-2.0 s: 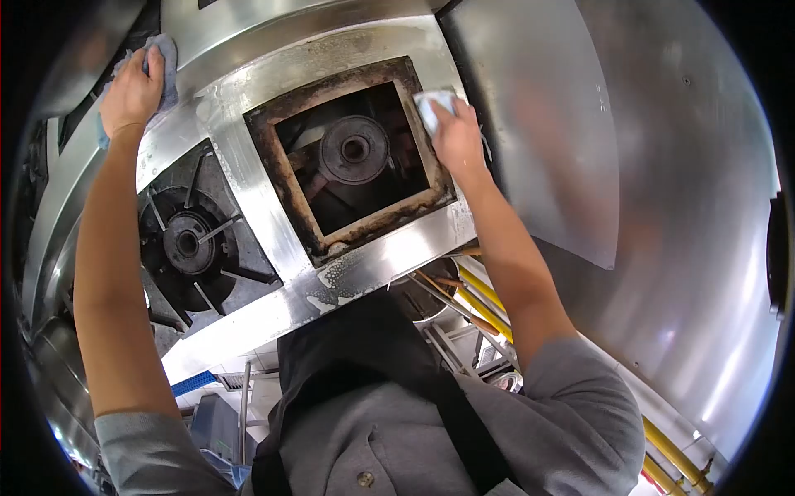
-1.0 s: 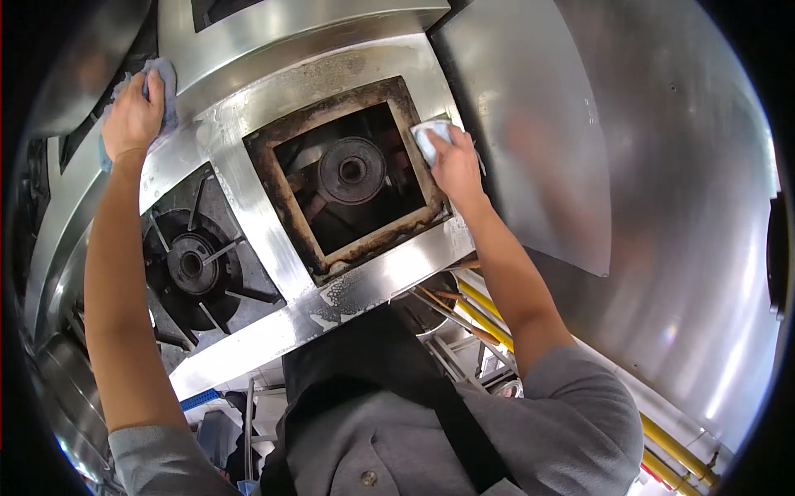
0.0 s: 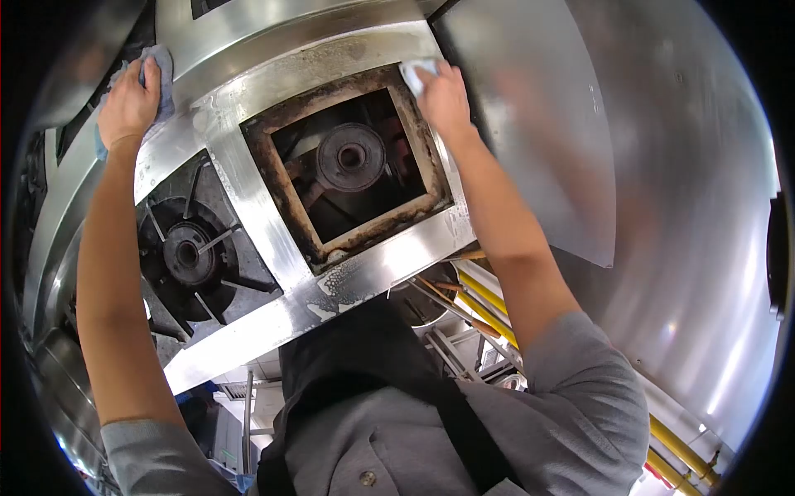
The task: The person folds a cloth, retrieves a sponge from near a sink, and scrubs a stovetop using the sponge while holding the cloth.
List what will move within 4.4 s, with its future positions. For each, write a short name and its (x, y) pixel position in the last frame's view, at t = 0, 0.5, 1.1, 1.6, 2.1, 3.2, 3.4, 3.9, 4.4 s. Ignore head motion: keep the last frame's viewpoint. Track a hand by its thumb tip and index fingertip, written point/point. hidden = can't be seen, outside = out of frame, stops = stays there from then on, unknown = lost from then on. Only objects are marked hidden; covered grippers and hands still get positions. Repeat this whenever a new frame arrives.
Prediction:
white-blue sponge: (419, 76) (436, 115) (435, 124) (450, 148) (452, 98) (433, 63) (438, 93) (423, 52) (437, 77)
blue-grey cloth: (147, 87) (146, 87) (146, 86) (145, 95) (121, 118) (128, 110) (126, 105) (144, 88) (145, 87)
left hand: (152, 60)/(139, 63) (152, 61)/(141, 66) (151, 60)/(140, 65) (161, 67)/(152, 72) (145, 69)/(140, 82) (152, 71)/(150, 76) (153, 76)/(148, 85) (150, 61)/(138, 64) (151, 61)/(140, 63)
right hand: (429, 95)/(420, 74) (446, 131)/(434, 109) (448, 147)/(434, 122) (451, 171)/(445, 139) (459, 107)/(451, 86) (436, 61)/(434, 52) (445, 100)/(443, 86) (431, 65)/(423, 49) (443, 89)/(433, 71)

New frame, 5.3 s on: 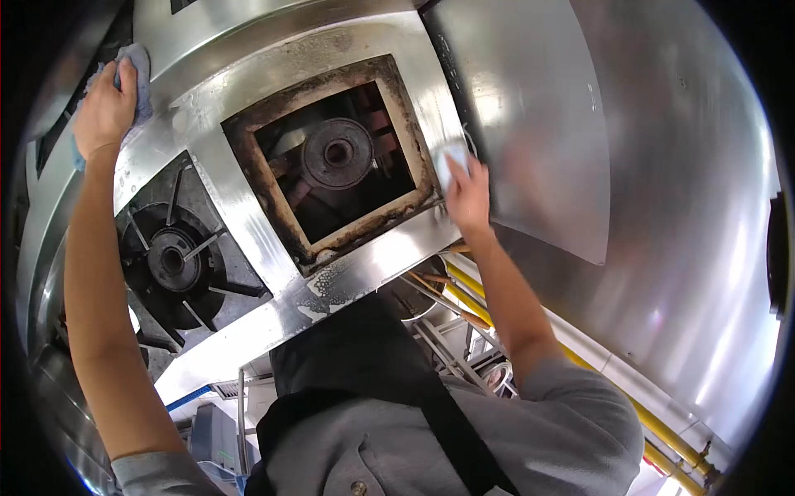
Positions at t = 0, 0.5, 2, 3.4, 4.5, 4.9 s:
white-blue sponge: (452, 164) (443, 119) (313, 303) (259, 80) (227, 106) (229, 104)
blue-grey cloth: (122, 91) (123, 91) (129, 92) (107, 110) stops
right hand: (456, 177)/(447, 156) (448, 128)/(438, 110) (316, 320)/(305, 300) (287, 87)/(246, 88) (272, 99)/(236, 109) (268, 101)/(231, 113)

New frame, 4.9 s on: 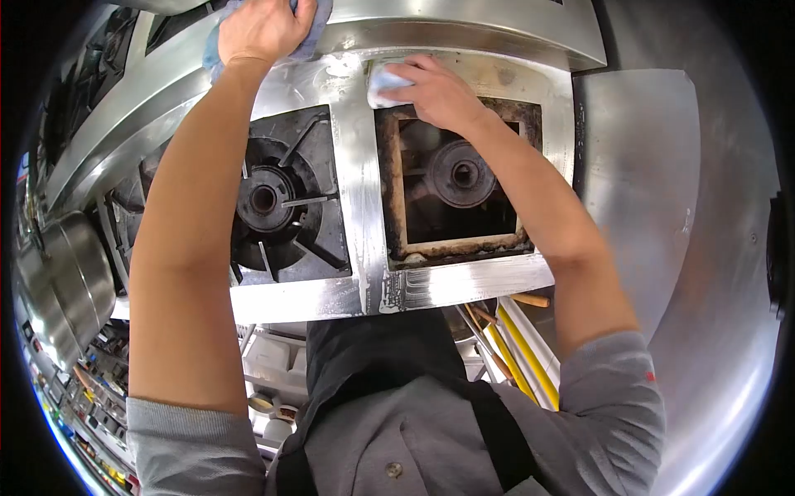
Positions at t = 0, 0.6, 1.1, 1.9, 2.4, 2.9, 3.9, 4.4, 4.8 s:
white-blue sponge: (390, 84) (466, 82) (506, 78) (428, 66) (469, 81) (505, 78) (462, 73) (399, 78) (388, 81)
left hand: outside outside outside outside outside outside (309, 8)/outside stops
right hand: (427, 100)/(389, 94) (492, 97)/(459, 84) (498, 98)/(507, 73) (434, 89)/(433, 60) (470, 100)/(469, 74) (498, 91)/(508, 73) (448, 89)/(457, 72) (392, 104)/(392, 72) (391, 108)/(381, 78)

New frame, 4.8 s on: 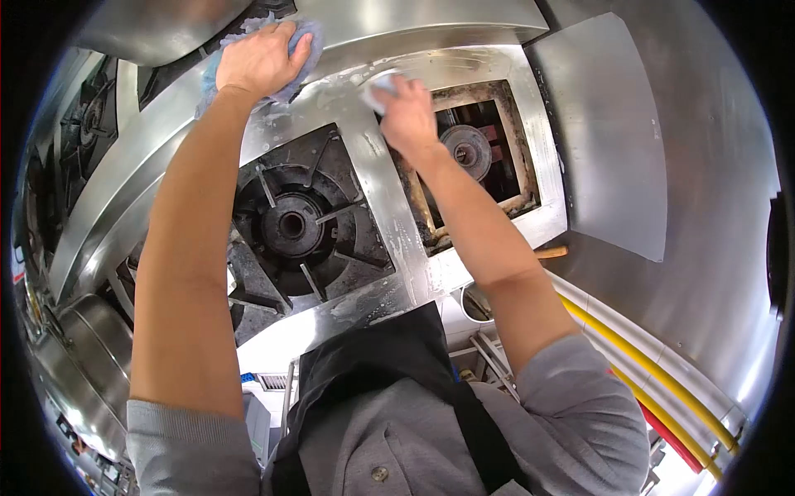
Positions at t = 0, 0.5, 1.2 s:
white-blue sponge: (380, 91) (370, 95) (422, 73)
right hand: (390, 113)/(374, 89) (390, 114)/(376, 92) (419, 95)/(421, 78)

